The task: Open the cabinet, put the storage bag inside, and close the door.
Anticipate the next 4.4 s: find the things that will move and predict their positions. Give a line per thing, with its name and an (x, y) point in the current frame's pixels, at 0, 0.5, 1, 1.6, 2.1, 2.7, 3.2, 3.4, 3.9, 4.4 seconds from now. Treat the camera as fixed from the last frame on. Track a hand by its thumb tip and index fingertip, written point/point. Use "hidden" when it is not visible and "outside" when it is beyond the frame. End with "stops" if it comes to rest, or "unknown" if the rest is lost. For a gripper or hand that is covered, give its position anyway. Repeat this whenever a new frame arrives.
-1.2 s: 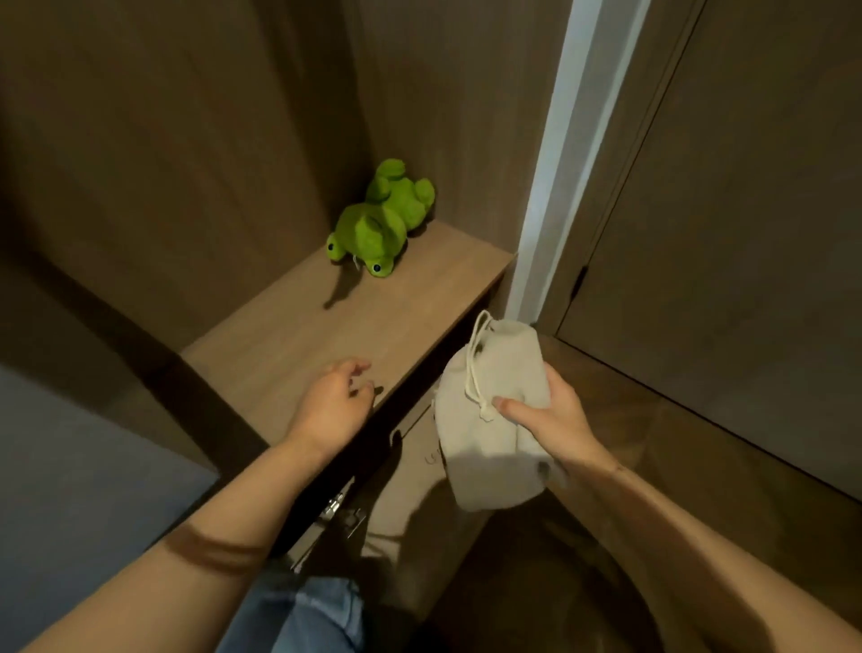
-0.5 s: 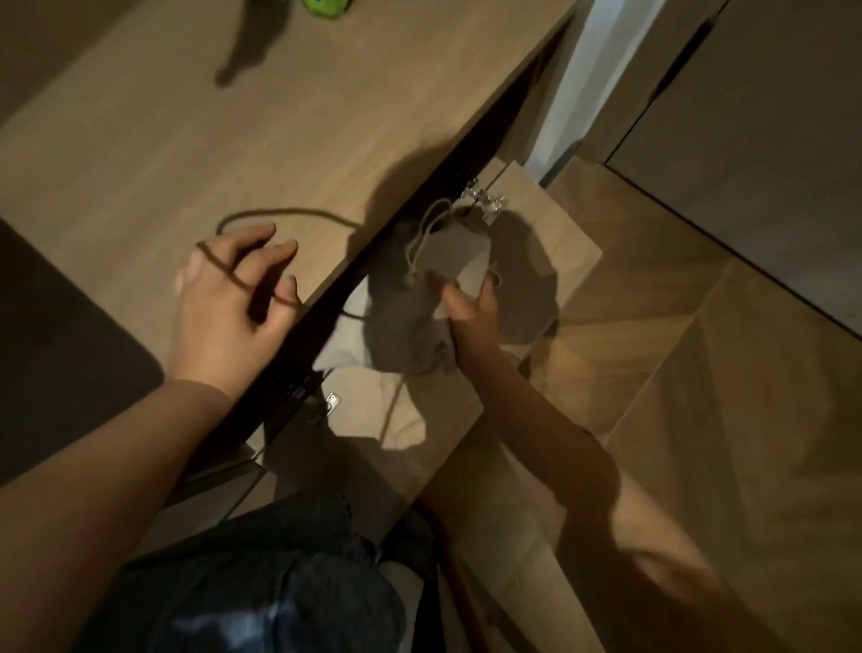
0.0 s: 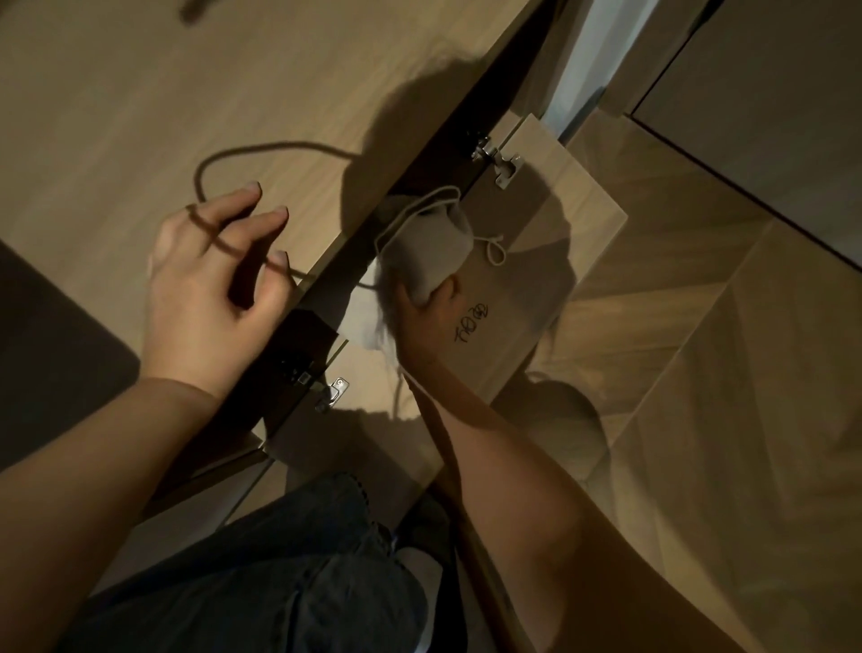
white drawstring storage bag: (404, 269) (363, 275) (349, 274) (348, 261) hidden hidden hidden hidden hidden hidden
wooden drop-down cabinet door: (444, 327) (444, 327) (444, 327) (444, 327) (444, 327) (449, 329) (444, 343) (429, 305) (386, 263) (381, 248)
right hand: (397, 276)/(436, 273) (349, 290)/(384, 269) (433, 251)/(434, 239) (337, 301)/(337, 288) (493, 334)/(498, 323) (521, 370)/(515, 370) (530, 355)/(517, 361) (481, 331)/(473, 307) (387, 264)/(405, 231) (368, 257)/(363, 236)

